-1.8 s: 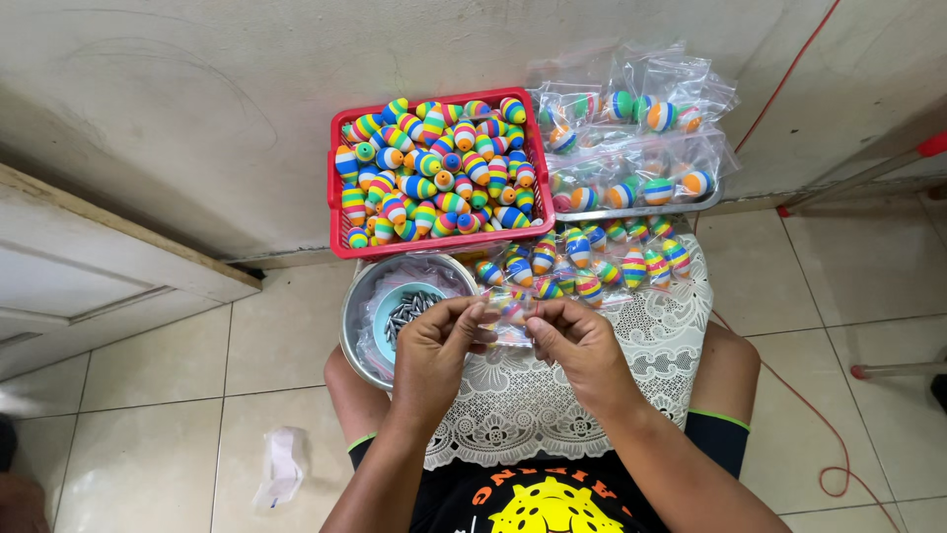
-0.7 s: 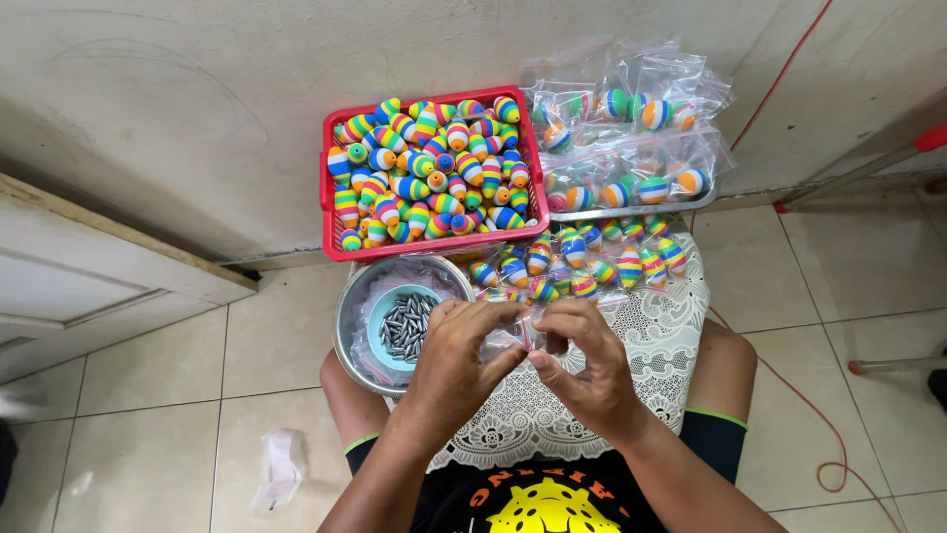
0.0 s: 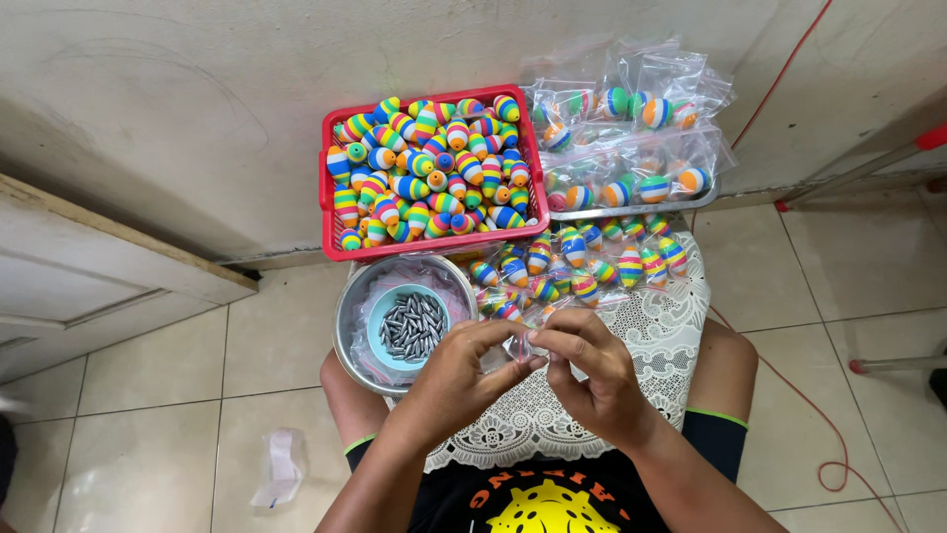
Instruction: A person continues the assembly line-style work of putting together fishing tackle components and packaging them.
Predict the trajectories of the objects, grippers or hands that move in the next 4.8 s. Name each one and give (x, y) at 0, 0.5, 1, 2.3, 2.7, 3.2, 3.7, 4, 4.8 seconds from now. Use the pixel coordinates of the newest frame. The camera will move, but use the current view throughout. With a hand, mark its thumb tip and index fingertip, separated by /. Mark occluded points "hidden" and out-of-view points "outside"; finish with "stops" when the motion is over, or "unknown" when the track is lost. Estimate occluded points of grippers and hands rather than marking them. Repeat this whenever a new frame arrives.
left hand: (543, 365)/(539, 344) (539, 375)/(541, 387) (524, 348)/(535, 351) (536, 362)/(524, 317) (530, 360)/(532, 314) (536, 351)/(526, 308) (524, 355)/(513, 305) (523, 352)/(502, 304) (522, 354)/(506, 318)
right hand: (552, 351)/(531, 337) (537, 358)/(532, 345) (537, 358)/(535, 339) (532, 349)/(524, 348) (517, 354)/(514, 347) (510, 372)/(503, 343) (514, 370)/(516, 354) (515, 371)/(514, 353) (511, 366)/(508, 333)

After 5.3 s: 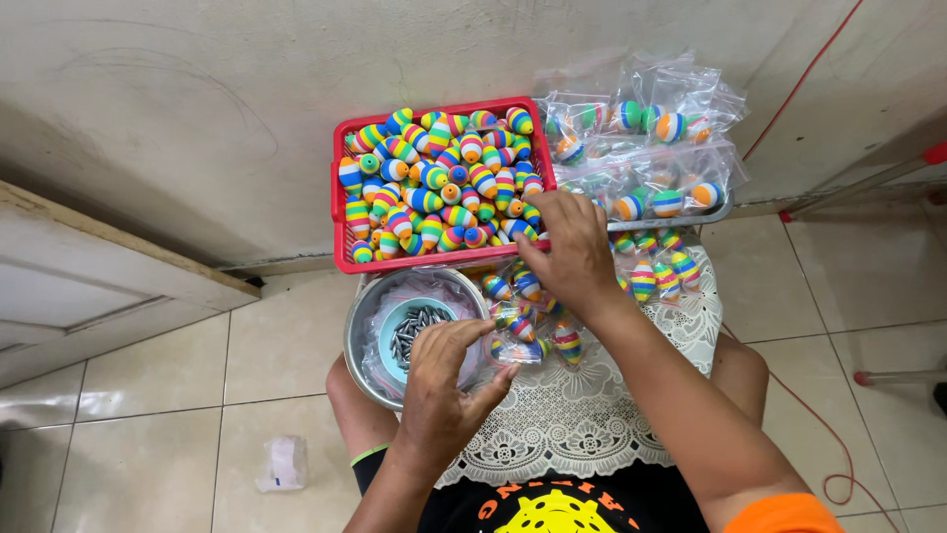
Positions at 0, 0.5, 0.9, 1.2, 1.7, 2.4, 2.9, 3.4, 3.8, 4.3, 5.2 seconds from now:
small clear zip bag: (499, 348) (497, 349) (489, 324) (498, 322) (512, 332) (535, 353) (536, 337) (519, 342) (530, 336) (535, 337) (545, 340)
rainbow-striped fishing float: hidden hidden (538, 229) (542, 302) (534, 323) (533, 357) (530, 335) (519, 354) (534, 345) (535, 347) (536, 353)
left hand: (515, 368)/(495, 326) (512, 365)/(488, 325) (501, 335)/(475, 293) (516, 333)/(489, 288) (536, 344)/(528, 300) (562, 361)/(559, 305) (568, 359)/(553, 310) (531, 350)/(518, 302) (529, 328)/(531, 331) (536, 326)/(538, 332) (550, 340)/(546, 339)
right hand: (519, 236)/(528, 199) (505, 201)/(499, 175) (533, 246)/(542, 217) (552, 319)/(541, 280) (554, 337)/(546, 310) (552, 347)/(546, 347) (575, 345)/(562, 353) (551, 350)/(542, 346) (536, 351)/(536, 326) (549, 345)/(544, 341) (548, 345)/(545, 348)

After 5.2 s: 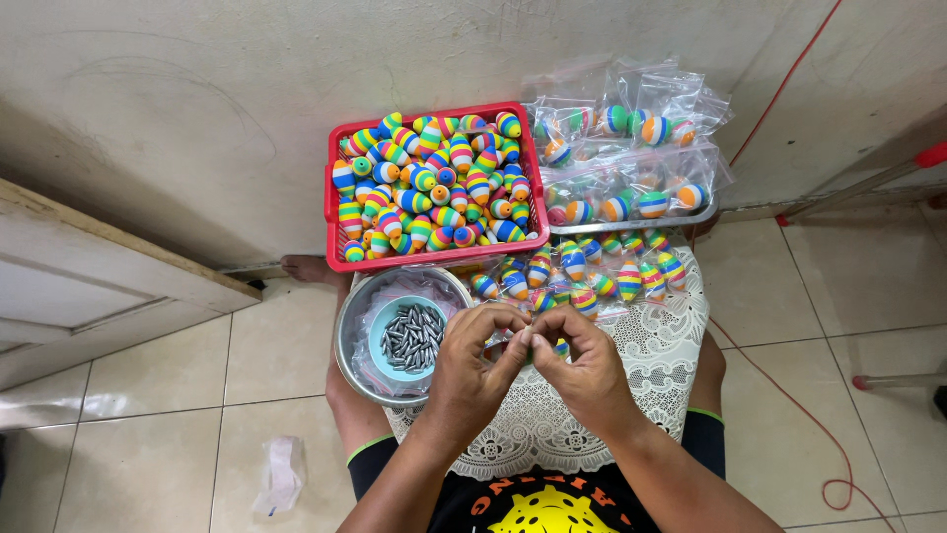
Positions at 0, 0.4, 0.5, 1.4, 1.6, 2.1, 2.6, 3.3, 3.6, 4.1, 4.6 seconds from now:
left hand: (530, 334)/(527, 333) (503, 319)/(503, 321) (498, 317)/(505, 322) (524, 334)/(524, 332) (526, 334)/(526, 332) (535, 336)/(533, 334) (532, 338)/(532, 341) (513, 335)/(511, 339) (525, 347)/(525, 350) (509, 334)/(510, 339) (526, 348)/(525, 349)
right hand: (531, 340)/(527, 343) (535, 346)/(533, 341) (535, 342)/(533, 336) (542, 338)/(540, 335) (540, 338)/(542, 338) (536, 339)/(537, 343) (533, 343)/(534, 346) (534, 347)/(540, 354) (529, 349)/(527, 351) (535, 355)/(538, 358) (535, 362)/(535, 350)

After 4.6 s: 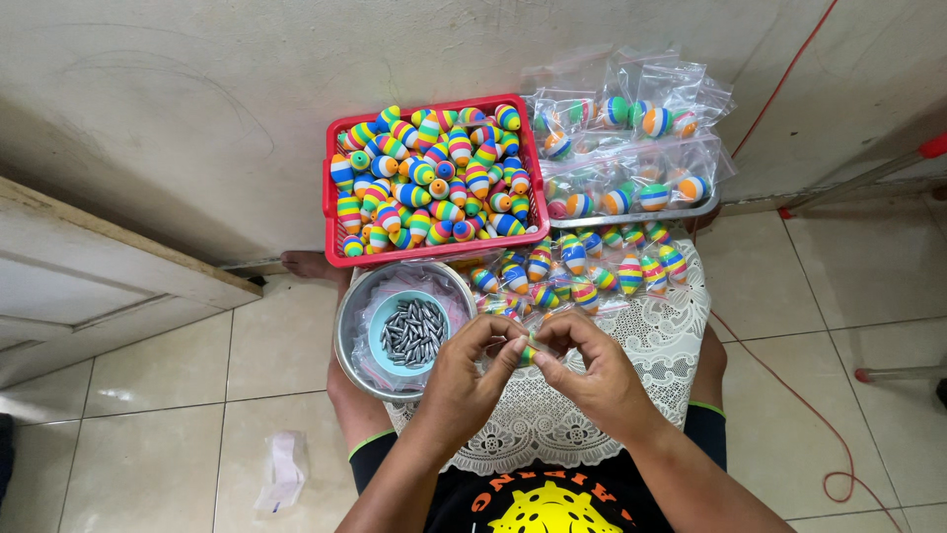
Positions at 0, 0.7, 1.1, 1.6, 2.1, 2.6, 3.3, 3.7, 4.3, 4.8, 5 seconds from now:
small clear zip bag: (527, 346) (543, 366) (577, 317) (551, 297) (541, 305) stops
rainbow-striped fishing float: (525, 354) (543, 369) (575, 317) (548, 294) (541, 303) (536, 310) stops
small clear zip bag: hidden hidden hidden hidden hidden hidden hidden hidden (426, 281) (506, 330) (507, 336)
left hand: (525, 342)/(525, 344) (517, 374)/(521, 368) (547, 414)/(536, 397) (552, 398)/(542, 364) (549, 398)/(541, 365) (552, 402)/(542, 369) (428, 316)/(428, 310) (445, 292)/(425, 291) (416, 286)/(422, 279) (490, 336)/(495, 318) (497, 335)/(504, 325)
right hand: (535, 356)/(535, 344) (567, 375)/(565, 379) (595, 329)/(596, 330) (564, 318)/(570, 323) (546, 335)/(547, 317) (559, 335)/(550, 313) (575, 342)/(568, 338) (574, 344)/(568, 338) (576, 343)/(570, 338) (540, 338)/(526, 330) (528, 339)/(522, 336)

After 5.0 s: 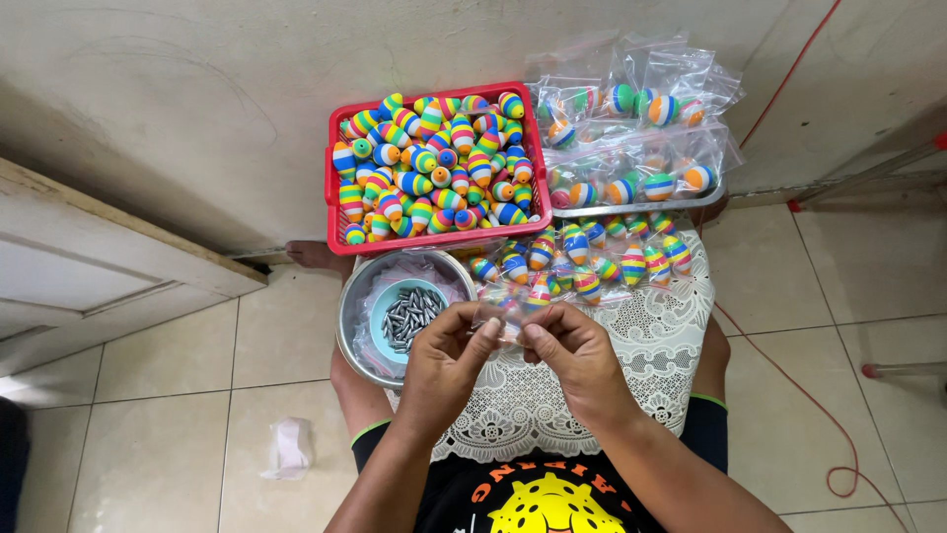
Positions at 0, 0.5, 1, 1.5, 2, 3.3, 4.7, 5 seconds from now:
small clear zip bag: (507, 326) (513, 318) (519, 322) (524, 351) (522, 343) (514, 345) (490, 336) (480, 335)
left hand: (496, 325)/(504, 315) (485, 319)/(491, 308) (499, 336)/(481, 293) (552, 376)/(549, 348) (540, 366)/(533, 327) (537, 360)/(528, 307) (507, 353)/(497, 317) (490, 353)/(475, 318)
right hand: (528, 329)/(523, 326) (541, 326)/(537, 317) (553, 324)/(549, 333) (543, 342)/(553, 371) (546, 363)/(535, 345) (520, 369)/(514, 340) (539, 283)/(538, 264) (494, 212)/(498, 191)

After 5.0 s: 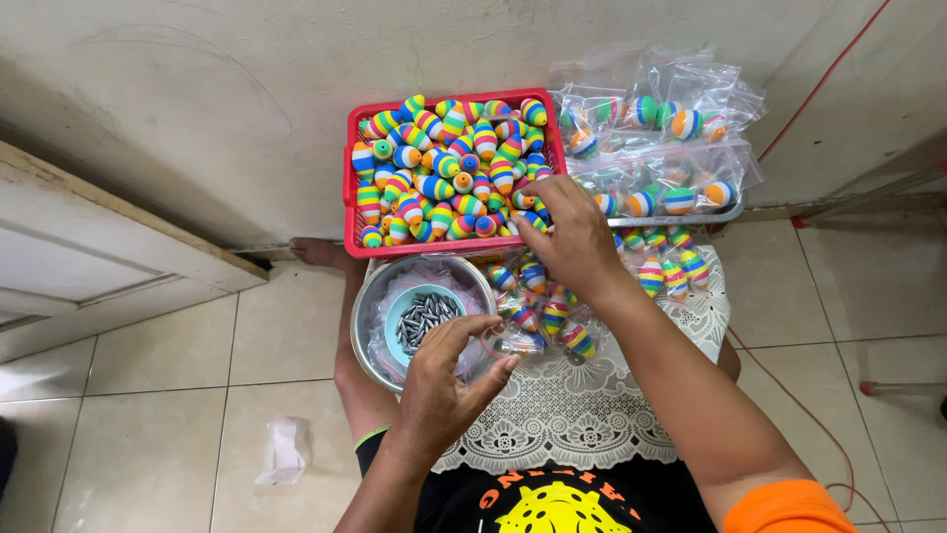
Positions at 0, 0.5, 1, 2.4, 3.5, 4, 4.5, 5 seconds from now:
small clear zip bag: (505, 342) (505, 339) (512, 336) (524, 326) (529, 317) (536, 325) (544, 326) (544, 329)
rainbow-striped fishing float: hidden hidden (530, 188) (539, 312) (516, 318) (528, 332) (531, 333) (525, 340)
left hand: (515, 361)/(500, 324) (515, 363)/(499, 322) (524, 362)/(507, 320) (552, 331)/(541, 286) (545, 329)/(531, 296) (549, 331)/(545, 315) (547, 321)/(543, 321) (553, 322)/(554, 317)
right hand: (519, 216)/(523, 195) (514, 182)/(500, 163) (551, 194)/(541, 175) (535, 331)/(545, 303) (554, 328)/(546, 323) (558, 338)/(558, 328) (551, 336)/(550, 326) (548, 330)/(544, 323)

